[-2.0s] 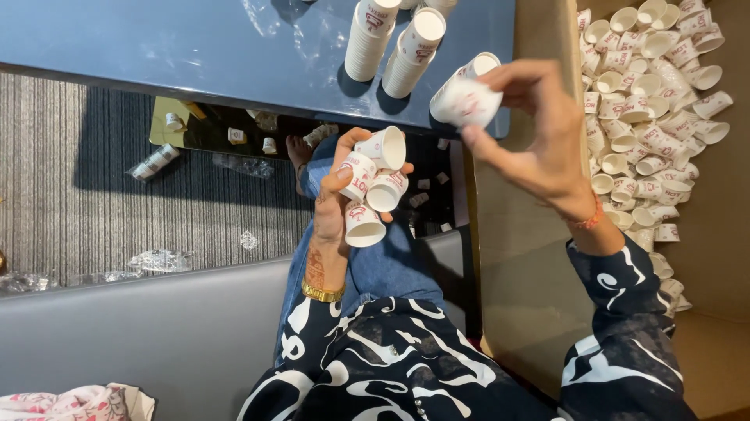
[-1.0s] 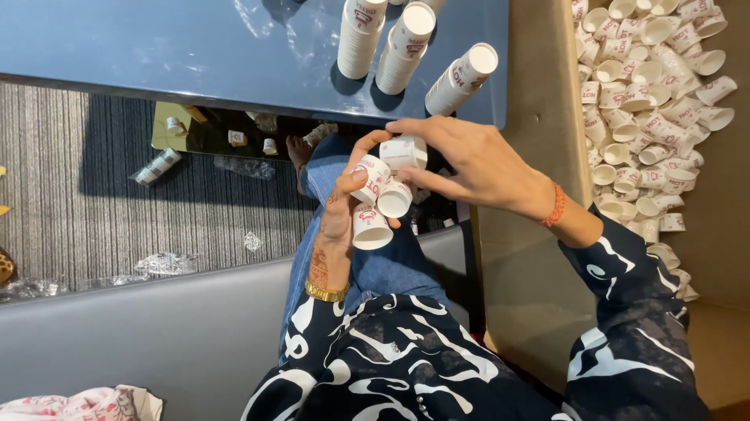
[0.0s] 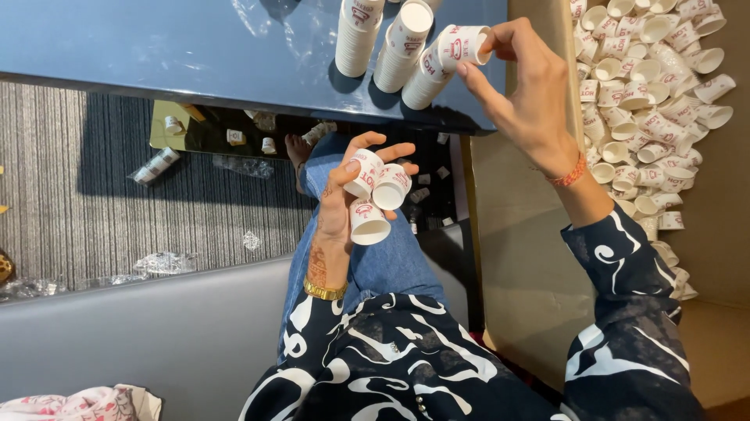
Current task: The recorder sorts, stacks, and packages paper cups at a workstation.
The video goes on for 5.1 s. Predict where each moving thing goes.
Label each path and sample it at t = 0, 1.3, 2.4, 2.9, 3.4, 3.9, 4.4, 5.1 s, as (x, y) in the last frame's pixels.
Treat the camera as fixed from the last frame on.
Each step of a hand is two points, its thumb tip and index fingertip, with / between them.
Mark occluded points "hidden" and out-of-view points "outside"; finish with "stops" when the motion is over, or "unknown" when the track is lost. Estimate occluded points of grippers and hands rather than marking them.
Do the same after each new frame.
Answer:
white printed paper cup: (391, 187) (461, 49) (470, 39) hidden hidden hidden hidden hidden
white printed paper cup: (363, 173) (351, 164) (431, 102) (471, 51) (482, 43) hidden hidden hidden
white printed paper cup: (369, 223) (362, 212) (368, 212) (362, 162) (376, 143) (505, 18) (487, 51) (487, 51)
short stack of paper cups: (429, 80) (462, 75) stops
left hand: (355, 163)/(380, 135) (334, 142)/(362, 141) (335, 142)/(371, 144) (327, 142)/(362, 140) (338, 142)/(374, 136) (345, 147)/(368, 136) (360, 158)/(367, 137) (355, 177)/(353, 150)
right hand: (463, 67)/(491, 56) (451, 96)/(479, 37) (439, 129)/(441, 86) (453, 71)/(465, 38) (388, 180)/(369, 134) (499, 44)/(528, 6) (548, 60)/outside (457, 137)/(436, 118)

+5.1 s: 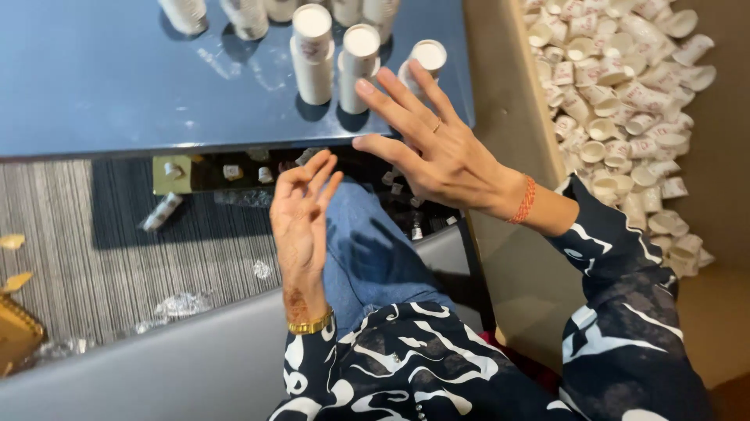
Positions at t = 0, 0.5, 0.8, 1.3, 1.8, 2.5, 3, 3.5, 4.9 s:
short stack of paper cups: (420, 70) (420, 70) (420, 70) (420, 70) (420, 70) (420, 70) (420, 70) (420, 70) (397, 108)
clear printed plastic sleeve: hidden (498, 65) (498, 65) (503, 52) (525, 5) (343, 204) (423, 37) (393, 51) (396, 101)
left hand: (316, 197)/(309, 172) (136, 246)/(135, 218) (112, 238)/(109, 215) (180, 206)/(175, 200) (228, 204)/(229, 194) (379, 172)/(372, 155) (412, 92)/(384, 52) (382, 102)/(375, 82) (391, 128)/(368, 101)
right hand: (397, 145)/(367, 132) (597, 103)/(605, 80) (510, 92)/(532, 61) (496, 60)/(519, 56) outside (415, 133)/(409, 112) (434, 49)/(441, 30) (411, 76)/(403, 68) (405, 136)/(397, 105)

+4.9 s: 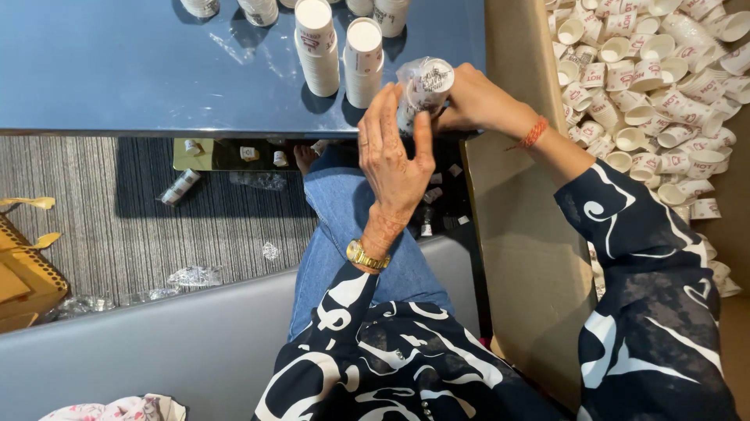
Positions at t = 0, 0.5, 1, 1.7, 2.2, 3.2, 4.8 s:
short stack of paper cups: (422, 96) (422, 90) (417, 68) (443, 96) (436, 92) (433, 100) (489, 36)
clear printed plastic sleeve: (422, 89) (422, 88) (417, 66) (443, 96) (436, 92) (433, 100) (489, 36)
left hand: (414, 114)/(394, 86) (431, 114)/(393, 78) (432, 110)/(393, 70) (447, 115)/(441, 106) (459, 142)/(454, 142) (428, 139)/(411, 124) (432, 162)/(403, 143)
right hand: (428, 125)/(422, 95) (440, 131)/(428, 61) (434, 143)/(438, 75) (462, 108)/(470, 64) (463, 116)/(473, 77) (437, 155)/(424, 120) (476, 53)/outside

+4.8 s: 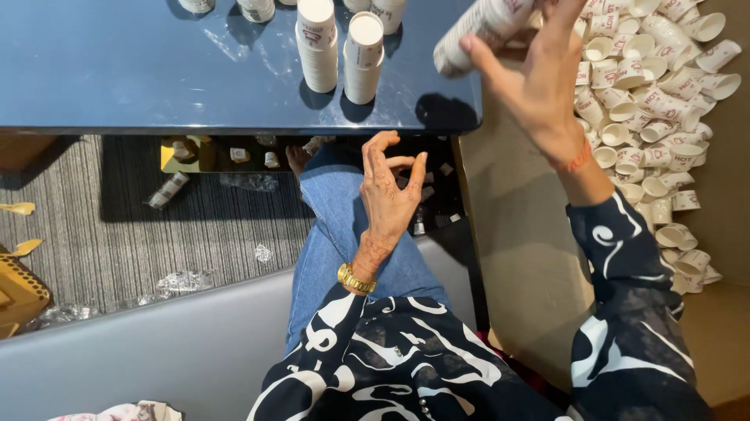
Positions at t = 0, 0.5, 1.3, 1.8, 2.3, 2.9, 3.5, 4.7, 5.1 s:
short stack of paper cups: (483, 30) (443, 15) (457, 21) (457, 21) (457, 21) (457, 21) (457, 21) (457, 21) hidden
stack of white paper cups: (362, 58) (362, 58) (362, 58) (362, 58) (362, 58) (362, 58) (362, 58) (362, 58) (382, 63)
clear printed plastic sleeve: (483, 30) (443, 15) (457, 21) (457, 21) (457, 21) (457, 21) (457, 21) (457, 21) hidden
clear printed plastic sleeve: hidden hidden (603, 212) (617, 172) (490, 110) (433, 229) (506, 187) (390, 22) (379, 61)
left hand: (425, 158)/(396, 139) (401, 165)/(384, 149) (364, 162)/(352, 151) (385, 163)/(378, 148) (421, 185)/(427, 170) (384, 186)/(366, 155) (413, 201)/(406, 174) (363, 60)/(345, 35) (359, 72)/(353, 57)
right hand: (469, 47)/outside (430, 38)/outside (607, 206)/(622, 192) (623, 145)/(622, 141) (491, 164)/(487, 148) (419, 151)/(394, 167) (420, 144)/(427, 160) (390, 25)/(381, 24) (390, 37)/(401, 60)

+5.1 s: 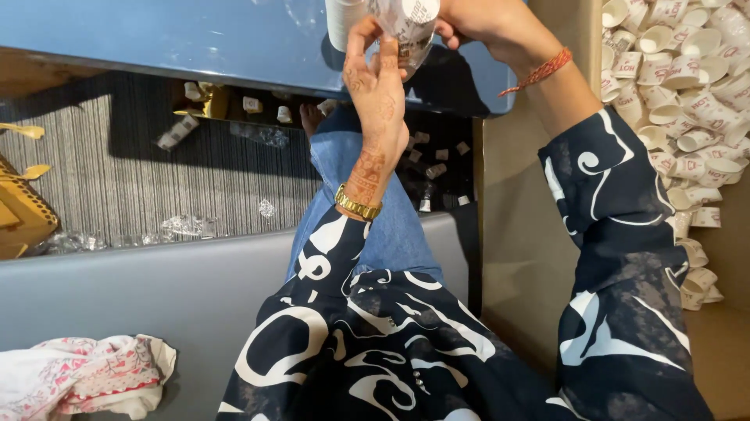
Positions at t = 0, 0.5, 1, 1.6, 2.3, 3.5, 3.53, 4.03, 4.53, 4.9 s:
stack of white paper cups: (412, 29) (413, 40) (412, 40) (441, 88) (471, 87) (440, 110) (436, 113) (407, 127) stops
clear printed plastic sleeve: (410, 26) (413, 40) (412, 42) (439, 90) (471, 89) (444, 119) (440, 121) (410, 133) (416, 128) (412, 125)
left hand: (388, 33)/(384, 17) (392, 43)/(388, 42) (392, 77)/(371, 33) (410, 104)/(420, 75) (496, 113)/(448, 55) (444, 161)/(431, 124) (446, 161)/(423, 110) (408, 148)/(407, 134) (422, 158)/(421, 140) (421, 170)/(429, 160)
right hand: (425, 2)/(433, 29) (434, 39)/(431, 50) (438, 57)/(441, 39) (444, 157)/(479, 44) (456, 117)/(514, 52) (465, 121)/(457, 91) (461, 125)/(454, 95) (428, 178)/(408, 122) (428, 158)/(434, 126) (435, 176)/(433, 107)

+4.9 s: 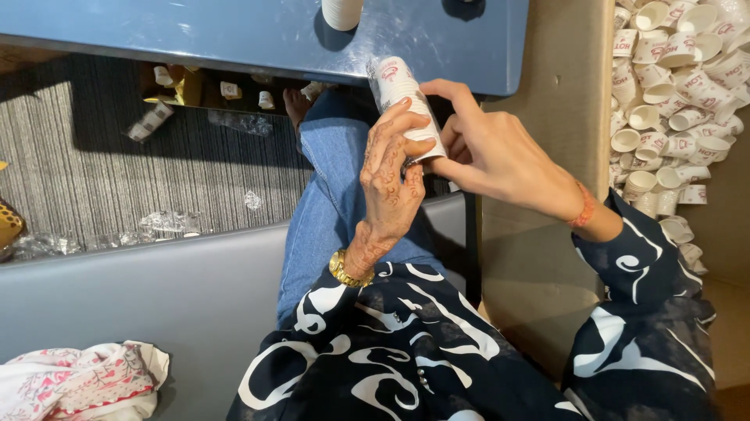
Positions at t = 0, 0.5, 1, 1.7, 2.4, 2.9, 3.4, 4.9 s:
stack of white paper cups: (405, 108) (449, 98) outside (472, 4) stops
clear printed plastic sleeve: (405, 108) (449, 98) outside (472, 4) stops
clear printed plastic sleeve: hidden hidden hidden hidden (545, 301) (561, 270) hidden (410, 120)
left hand: (415, 157)/(425, 147) (420, 148)/(395, 126) (411, 141)/(388, 103) (330, 137)/(310, 121) (398, 118)/(387, 96) (395, 114)/(392, 91) (430, 125)/(409, 101) (344, 124)/(317, 96)
right hand: (431, 165)/(431, 88) (472, 83)/(481, 22) outside (703, 145)/(717, 152) (579, 305)/(597, 275) (592, 277)/(597, 276) unknown

